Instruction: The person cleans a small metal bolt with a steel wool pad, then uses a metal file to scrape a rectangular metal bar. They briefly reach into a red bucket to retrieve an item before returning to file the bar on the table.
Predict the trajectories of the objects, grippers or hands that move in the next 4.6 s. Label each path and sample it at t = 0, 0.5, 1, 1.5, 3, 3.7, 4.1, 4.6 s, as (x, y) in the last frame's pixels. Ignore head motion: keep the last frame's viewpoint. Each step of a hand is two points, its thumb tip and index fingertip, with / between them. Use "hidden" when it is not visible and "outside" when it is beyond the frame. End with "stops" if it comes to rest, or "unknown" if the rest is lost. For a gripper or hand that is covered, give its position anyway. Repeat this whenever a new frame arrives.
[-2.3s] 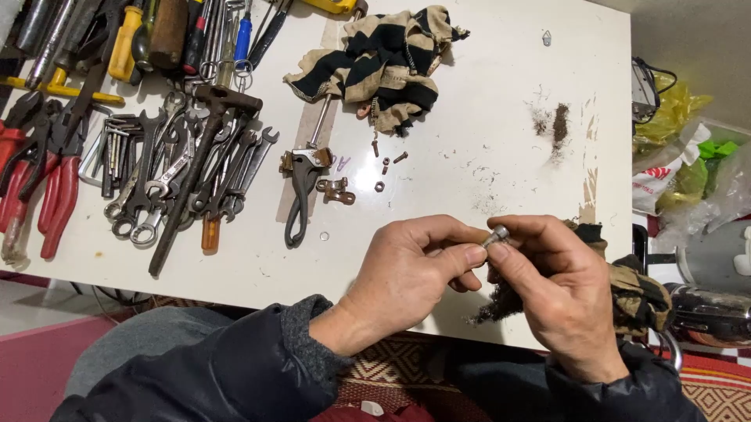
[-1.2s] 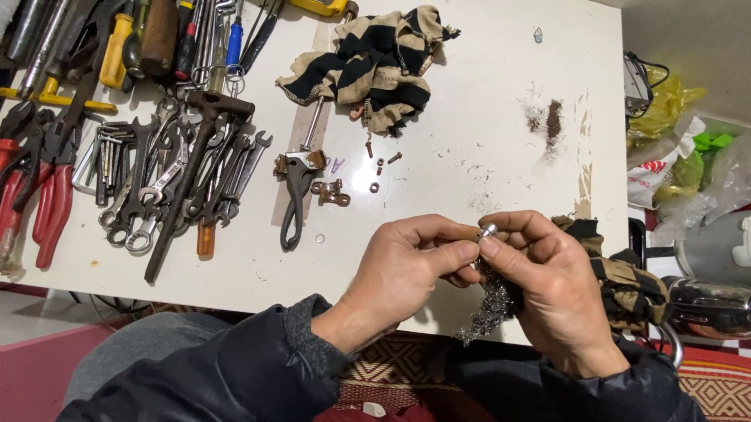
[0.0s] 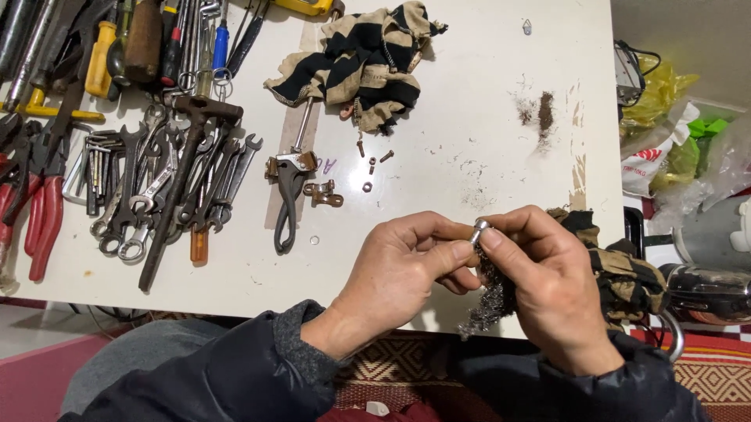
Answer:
steel wool pad: (492, 298) (498, 297) (497, 296) (497, 294) (489, 301) (489, 264) (510, 257) (511, 248)
left hand: (473, 246)/(479, 242) (471, 244)/(484, 242) (472, 243)/(486, 241) (469, 250)/(487, 233) (461, 251)/(483, 237) (469, 256)/(492, 205) (475, 252)/(490, 198) (482, 258)/(502, 215)
right hand: (486, 237)/(482, 231) (486, 241)/(485, 230) (492, 236)/(486, 227) (483, 247)/(486, 217) (475, 246)/(480, 226) (490, 245)/(487, 226) (523, 231)/(528, 214) (516, 235)/(515, 215)

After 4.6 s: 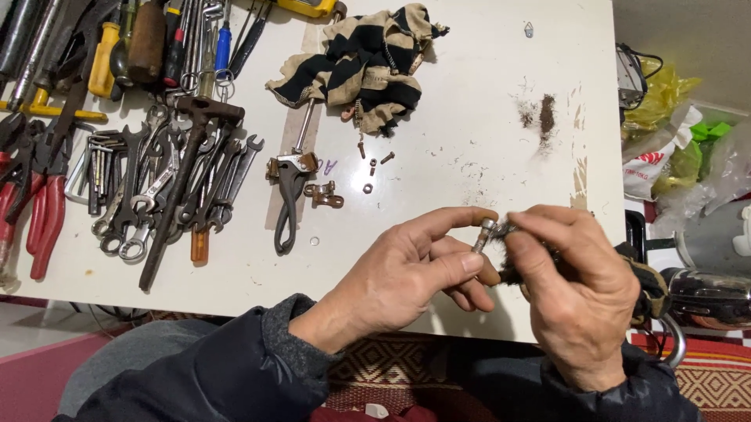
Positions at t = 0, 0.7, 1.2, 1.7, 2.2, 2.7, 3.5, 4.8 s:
small silver bolt: (483, 237) (457, 236) (386, 243) (362, 238) stops
steel wool pad: (512, 252) (528, 231) (488, 244) (482, 254) (480, 263) stops
left hand: (482, 261)/(502, 219) (456, 254)/(468, 224) (383, 249)/(383, 243) (348, 238)/(350, 235) (345, 228)/(346, 218) (345, 190)/(345, 177) (299, 217)/(300, 206) (287, 180)/(288, 147)
right hand: (516, 238)/(516, 219) (502, 221)/(510, 211) (474, 266)/(486, 231) (474, 268)/(482, 233) (476, 239)/(491, 254) (477, 247)/(489, 235) (466, 249)/(477, 236) (449, 238)/(452, 220)

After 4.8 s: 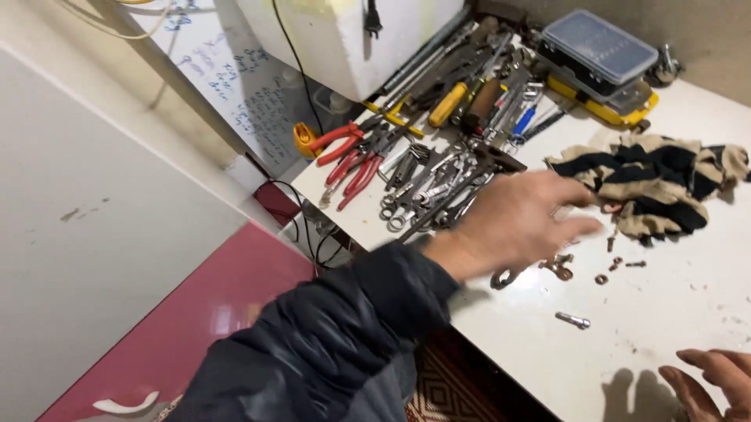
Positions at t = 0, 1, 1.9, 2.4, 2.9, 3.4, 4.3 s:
small silver bolt: (573, 320) (573, 320) (573, 320) (573, 320) hidden hidden (637, 364)
long metal file: (399, 127) (409, 117) (668, 308) outside outside outside (648, 372)
left hand: (602, 224)/(595, 203) (375, 144)/(377, 146) (587, 370)/(593, 369) (616, 340)/(606, 306) (606, 334)/(592, 309) (578, 311)/(568, 299) (627, 349)/(624, 344)
right hand: (664, 371)/(678, 355) (662, 373)/(673, 356) (677, 364)/(664, 313) outside outside outside (666, 416)/(665, 396)

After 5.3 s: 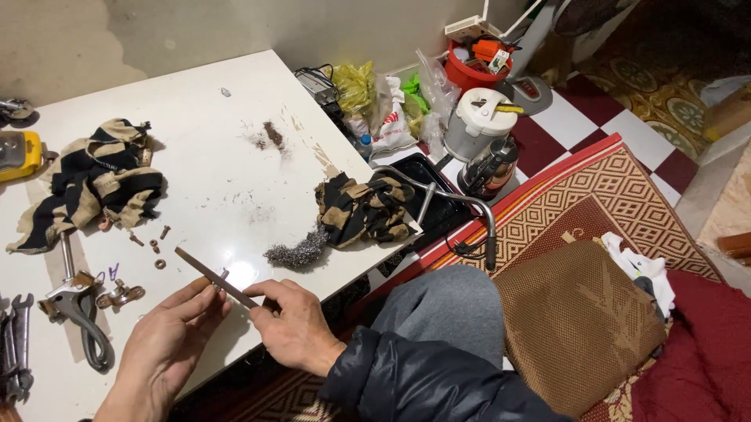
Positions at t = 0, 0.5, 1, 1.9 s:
small silver bolt: (219, 280) (222, 281) (219, 281) (211, 299)
long metal file: (232, 292) (230, 286) (243, 281) (233, 284)
left hand: (210, 294)/(214, 282) (214, 297)/(222, 280) (212, 294)/(217, 278) (217, 308)/(206, 296)
right hand: (250, 308)/(242, 295) (253, 306)/(243, 291) (258, 296)/(254, 285) (256, 293)/(255, 290)

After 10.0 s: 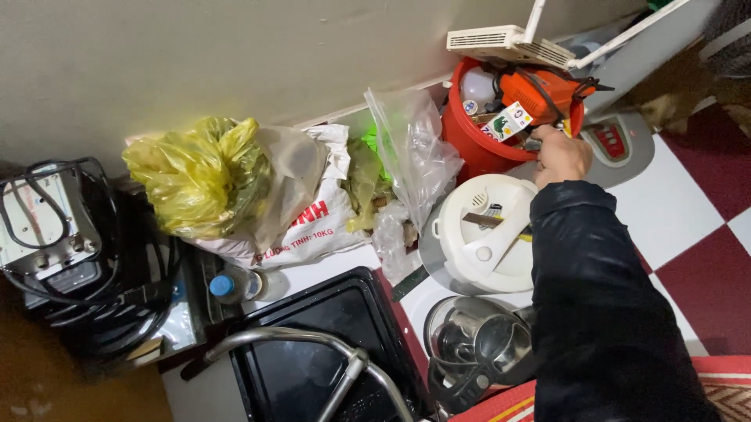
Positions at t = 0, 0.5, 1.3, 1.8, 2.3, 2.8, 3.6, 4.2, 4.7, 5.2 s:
rectangular metal bar with two holes: (535, 144) (483, 199) outside outside hidden hidden hidden hidden hidden hidden
right hand: (536, 135)/(545, 143) (481, 235)/(481, 248) outside outside outside outside outside unknown

